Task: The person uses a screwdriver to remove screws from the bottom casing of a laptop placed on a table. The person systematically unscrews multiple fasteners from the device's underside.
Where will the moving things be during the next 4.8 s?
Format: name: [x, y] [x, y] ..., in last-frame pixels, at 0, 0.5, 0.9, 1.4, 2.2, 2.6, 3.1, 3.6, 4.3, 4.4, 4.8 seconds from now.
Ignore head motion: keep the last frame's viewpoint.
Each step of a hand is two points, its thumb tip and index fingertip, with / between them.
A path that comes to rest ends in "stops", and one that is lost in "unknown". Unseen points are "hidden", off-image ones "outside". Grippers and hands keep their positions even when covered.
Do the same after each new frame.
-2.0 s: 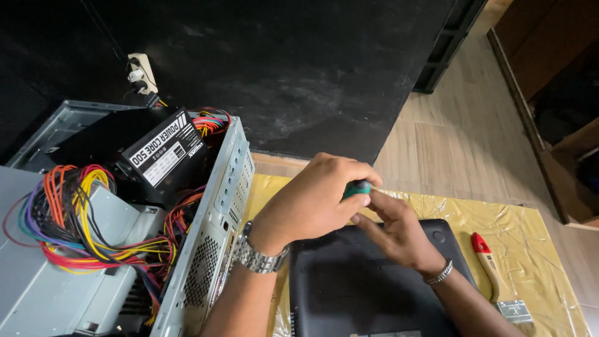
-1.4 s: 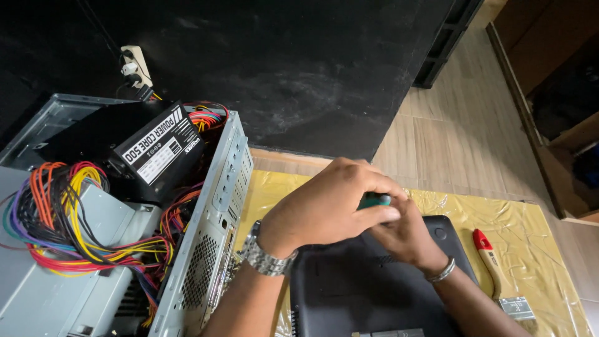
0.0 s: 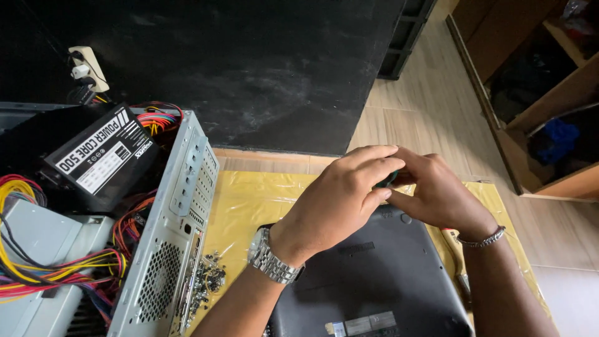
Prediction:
green-handled screwdriver: [387, 179] [394, 176] [393, 175] [393, 173] [384, 170] [386, 166] [382, 173] [392, 168] [394, 171] [399, 171] [393, 180]
left hand: [385, 189]/[403, 161] [393, 180]/[406, 146] [404, 185]/[416, 140] [408, 176]/[410, 157] [394, 172]/[406, 150] [392, 171]/[403, 143] [407, 175]/[404, 138] [399, 170]/[412, 142] [406, 177]/[416, 145] [398, 174]/[419, 149] [411, 180]/[424, 153]
right hand: [383, 190]/[377, 170] [382, 190]/[380, 185] [385, 184]/[379, 171] [379, 188]/[394, 186] [376, 185]/[383, 186] [375, 185]/[381, 184] [383, 184]/[388, 183] [380, 186]/[388, 187] [380, 188]/[399, 184] [373, 187]/[389, 184] [378, 196]/[385, 186]

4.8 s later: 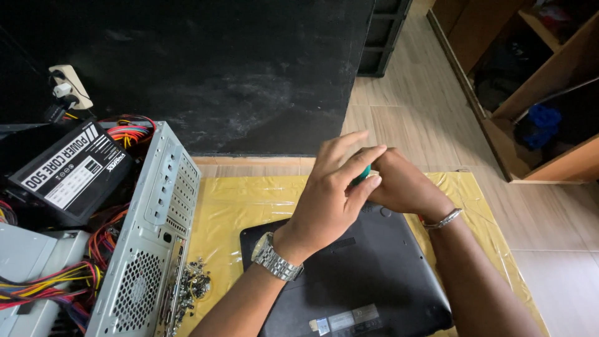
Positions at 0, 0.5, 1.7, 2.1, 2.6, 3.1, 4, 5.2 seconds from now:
green-handled screwdriver: [361, 175] [364, 169] [360, 167] [384, 152] [412, 143] [408, 144] [407, 148] [415, 156]
left hand: [374, 173]/[384, 146] [370, 171]/[380, 146] [369, 169]/[372, 145] [377, 175]/[365, 131] [381, 181]/[374, 151] [380, 180]/[373, 157] [379, 184]/[374, 163] [374, 206]/[369, 184]
right hand: [351, 191]/[358, 181] [354, 187]/[355, 184] [356, 187]/[359, 183] [378, 170]/[372, 126] [408, 157]/[409, 117] [406, 159]/[403, 111] [401, 140]/[401, 109] [398, 148]/[399, 126]

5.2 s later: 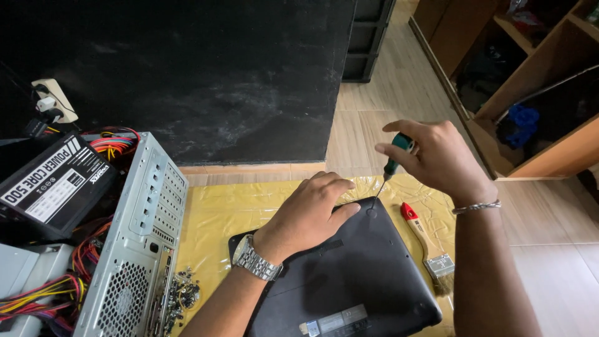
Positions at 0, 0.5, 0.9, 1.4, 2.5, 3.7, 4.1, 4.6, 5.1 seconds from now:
green-handled screwdriver: [395, 157] [388, 156] [387, 156] [387, 157] [390, 155] [400, 165] [393, 159] [396, 163] [425, 156]
left hand: [358, 207]/[353, 186] [357, 208]/[351, 187] [357, 202]/[354, 183] [399, 156]/[372, 140] [409, 145]/[412, 130] [427, 152]/[429, 139] [407, 128]/[419, 124] [416, 144]/[431, 131] [401, 263]/[407, 199]
right hand: [378, 150]/[378, 129] [381, 147]/[377, 113] [368, 147]/[381, 137] [377, 153]/[395, 148] [377, 173]/[383, 161] [388, 188]/[388, 171] [386, 185]/[385, 172] [384, 187]/[378, 170] [407, 177]/[402, 161]

